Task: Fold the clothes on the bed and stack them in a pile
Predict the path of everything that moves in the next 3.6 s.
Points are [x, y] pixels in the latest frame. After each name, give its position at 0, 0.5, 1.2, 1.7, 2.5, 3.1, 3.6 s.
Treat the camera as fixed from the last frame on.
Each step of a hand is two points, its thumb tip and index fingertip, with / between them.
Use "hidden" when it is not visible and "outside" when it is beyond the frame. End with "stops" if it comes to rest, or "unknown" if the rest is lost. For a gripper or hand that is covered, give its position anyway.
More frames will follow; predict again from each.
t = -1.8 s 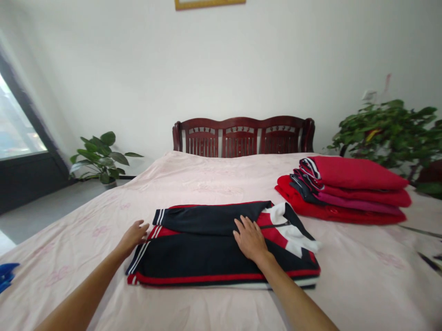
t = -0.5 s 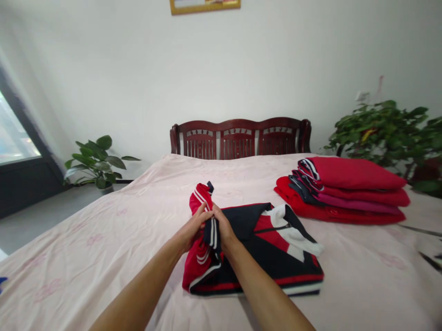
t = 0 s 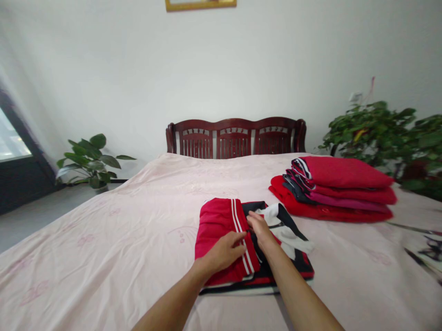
red, navy and white track jacket: [247, 246] [247, 247] [247, 243] [249, 250] [216, 249] [243, 245] [242, 247]
left hand: [244, 247]/[250, 237] [229, 269]/[235, 250] [234, 279]/[239, 251] [208, 242]/[200, 229] [205, 212]/[208, 208] [267, 283]/[266, 261] [262, 312]/[267, 270]
right hand: [248, 216]/[243, 210] [207, 203]/[209, 202] [213, 202]/[218, 196] [231, 237]/[237, 222] [224, 216]/[208, 211] [259, 219]/[256, 210] [218, 217]/[216, 209]

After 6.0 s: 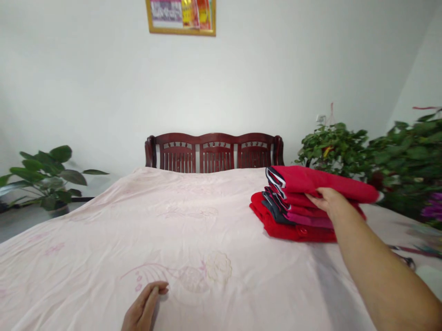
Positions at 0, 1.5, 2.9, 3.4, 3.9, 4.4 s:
red, navy and white track jacket: [321, 184] [323, 188] hidden [324, 176] [201, 286] [207, 282]
left hand: [160, 290]/[165, 286] [169, 298]/[171, 276] [168, 302]/[174, 280] [167, 301]/[175, 278] [147, 286]/[150, 269] [162, 290]/[166, 273]
right hand: [315, 188]/[318, 181] [260, 279]/[259, 265] unknown

